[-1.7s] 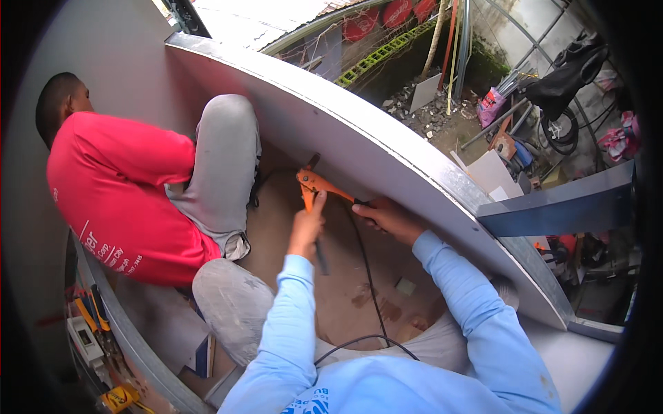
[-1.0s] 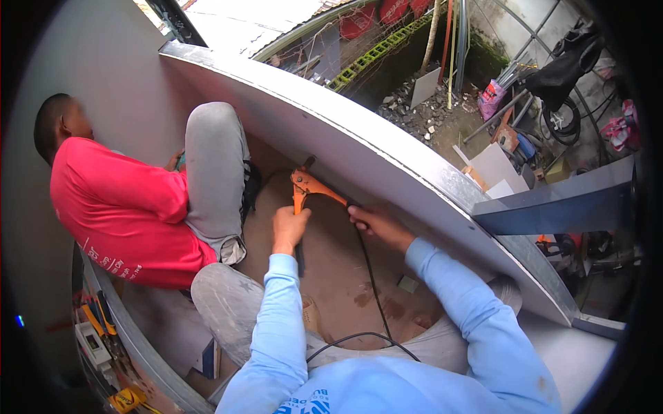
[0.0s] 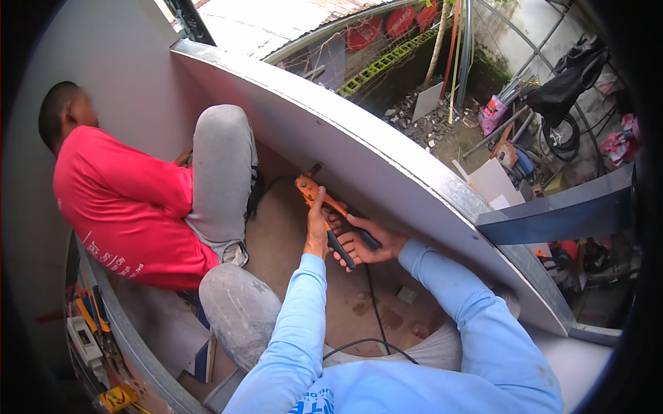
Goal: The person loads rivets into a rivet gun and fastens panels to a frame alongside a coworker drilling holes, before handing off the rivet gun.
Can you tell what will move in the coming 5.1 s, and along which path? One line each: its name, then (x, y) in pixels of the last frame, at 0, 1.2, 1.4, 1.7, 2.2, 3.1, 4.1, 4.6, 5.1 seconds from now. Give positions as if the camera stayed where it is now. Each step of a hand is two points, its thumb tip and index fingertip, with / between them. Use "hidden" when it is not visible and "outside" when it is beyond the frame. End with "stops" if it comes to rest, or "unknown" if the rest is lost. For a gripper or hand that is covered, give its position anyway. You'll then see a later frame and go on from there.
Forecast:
orange hand rivet gun: (323, 205) (332, 221) (313, 222) (317, 224) (255, 265) (245, 297) (246, 305) (219, 315) (233, 319)
left hand: (318, 185)/(342, 205) (343, 229)/(334, 242) (328, 231)/(316, 242) (326, 242)/(303, 244) (272, 289)/(263, 280) (248, 338)/(243, 330) (257, 345)/(246, 341) (236, 327)/(222, 326) (250, 326)/(249, 325)
right hand: (350, 214)/(331, 246) (355, 224)/(355, 238) (336, 239)/(338, 250) (361, 176)/(328, 191) (277, 186)/(269, 192) (271, 279)/(279, 308) (274, 290)/(264, 296) (275, 396)/(246, 314) (280, 392)/(260, 353)

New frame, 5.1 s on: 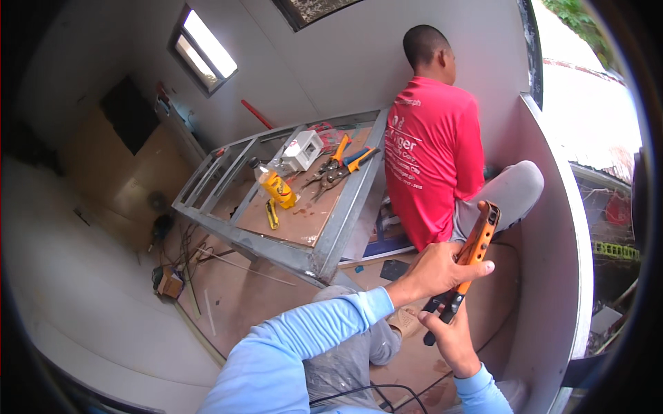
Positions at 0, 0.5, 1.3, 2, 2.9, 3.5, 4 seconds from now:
orange hand rivet gun: (472, 254) (469, 251) (460, 255) (481, 266) (494, 266) (511, 261) (486, 274)
small silver blind rivet: hidden hidden hidden hidden (465, 278) (483, 272) (467, 237)
left hand: (489, 261)/(465, 268) (480, 268)/(466, 270) (472, 277)/(456, 273) (471, 265)/(470, 272) (469, 261)/(475, 255) (479, 264)/(477, 267) (462, 228)/(465, 230)
right hand: (422, 314)/(438, 288) (438, 301)/(451, 290) (460, 293)/(467, 273) (475, 284)/(493, 260) (476, 284)/(491, 268) (499, 278)/(508, 266) (483, 277)/(487, 278)

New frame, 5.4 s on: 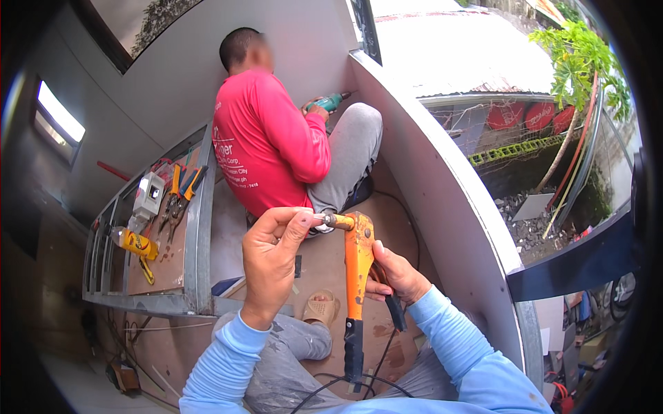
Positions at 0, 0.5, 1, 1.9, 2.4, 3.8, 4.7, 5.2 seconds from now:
orange hand rivet gun: (359, 264) (352, 261) (389, 226) (373, 216) (393, 218) (344, 248) (383, 221) (386, 222)
small silver blind rivet: (319, 217) (320, 214) hidden hidden hidden (315, 215) (384, 168) (389, 163)
left hand: (303, 213)/(310, 210) (308, 217)/(316, 216) (335, 259)/(344, 263) (348, 267)/(324, 269) (337, 262)/(333, 266) (315, 208)/(311, 209) (373, 287)/(350, 282) (367, 280)/(343, 282)
right hand: (378, 235)/(348, 271) (377, 235)/(343, 262) (420, 207)/(373, 211) (387, 218)/(366, 239) (373, 226)/(370, 228) (355, 244)/(336, 257) (401, 216)/(369, 240) (402, 215)/(361, 221)

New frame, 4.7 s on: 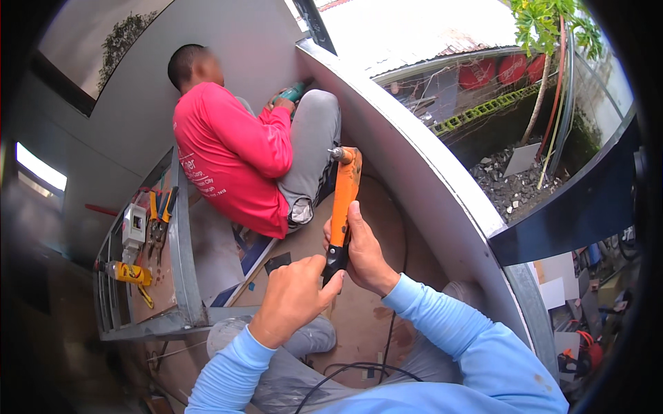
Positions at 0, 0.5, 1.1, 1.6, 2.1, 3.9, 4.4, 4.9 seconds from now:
orange hand rivet gun: (343, 205) (348, 205) (355, 196) (360, 203) (393, 208) (397, 232) (401, 218) (395, 219)
left hand: (345, 273)/(321, 272) (337, 267)/(314, 273) (368, 188)/(351, 200) (345, 184)/(359, 184) (373, 186)/(386, 185) (379, 212)/(390, 215) (385, 197)/(397, 203) (382, 195)/(394, 199)
right hand: (361, 196)/(335, 226) (364, 194)/(325, 208) (351, 214)/(356, 194) (379, 243)/(393, 207) (404, 249)/(419, 219) (403, 263)/(415, 237) (406, 243)/(417, 221) (393, 245)/(418, 230)

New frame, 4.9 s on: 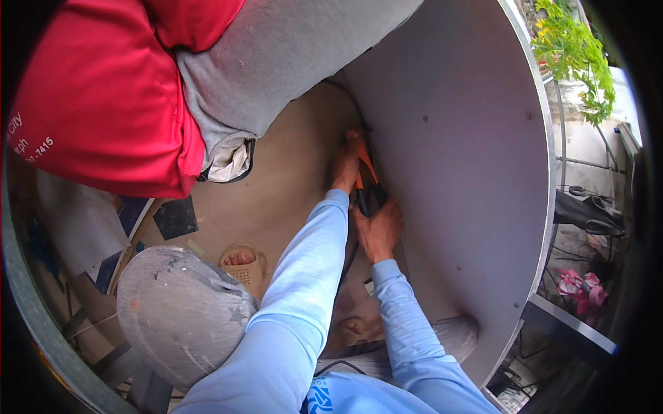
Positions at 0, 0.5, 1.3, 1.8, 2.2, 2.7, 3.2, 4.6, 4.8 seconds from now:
left hand: (356, 129)/(361, 133) (360, 129)/(366, 137) (322, 150)/(323, 164) (340, 139)/(356, 157) (350, 140)/(362, 162) (363, 155)/(361, 163) (349, 156)/(348, 160) (368, 157)/(370, 178) (366, 157)/(362, 175)
right hand: (357, 207)/(392, 193) (370, 205)/(389, 197) (387, 189)/(388, 196) (381, 186)/(380, 188) (393, 181)/(360, 199) (380, 185)/(367, 195) (383, 183)/(364, 190) (376, 186)/(368, 206) (373, 184)/(363, 199)

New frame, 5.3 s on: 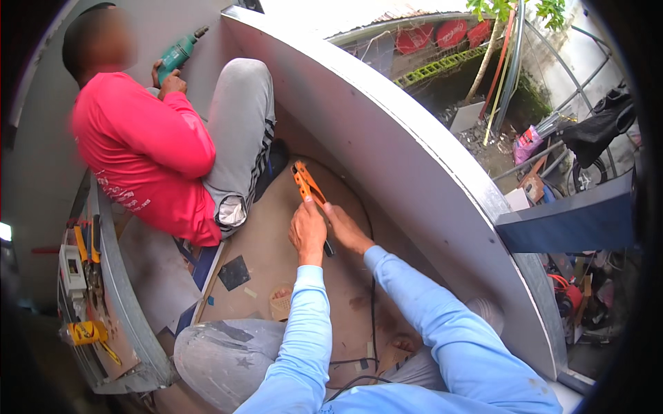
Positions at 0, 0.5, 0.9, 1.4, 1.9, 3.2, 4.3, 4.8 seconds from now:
orange hand rivet gun: (309, 191) (329, 227) (334, 216) (299, 166) (316, 202) (308, 212) (324, 217) (309, 217)
left hand: (312, 197)/(315, 208) (322, 219)/(336, 223) (343, 203)/(354, 222) (298, 202)/(271, 214) (305, 216)/(300, 209) (322, 233)/(301, 236) (322, 250)/(303, 256) (313, 262)/(287, 262)
right hand: (324, 208)/(324, 214) (327, 240)/(327, 255) (343, 240)/(329, 247) (354, 193)/(341, 200) (322, 238)/(303, 234) (303, 256)/(303, 240) (334, 210)/(304, 222) (336, 211)/(315, 221)

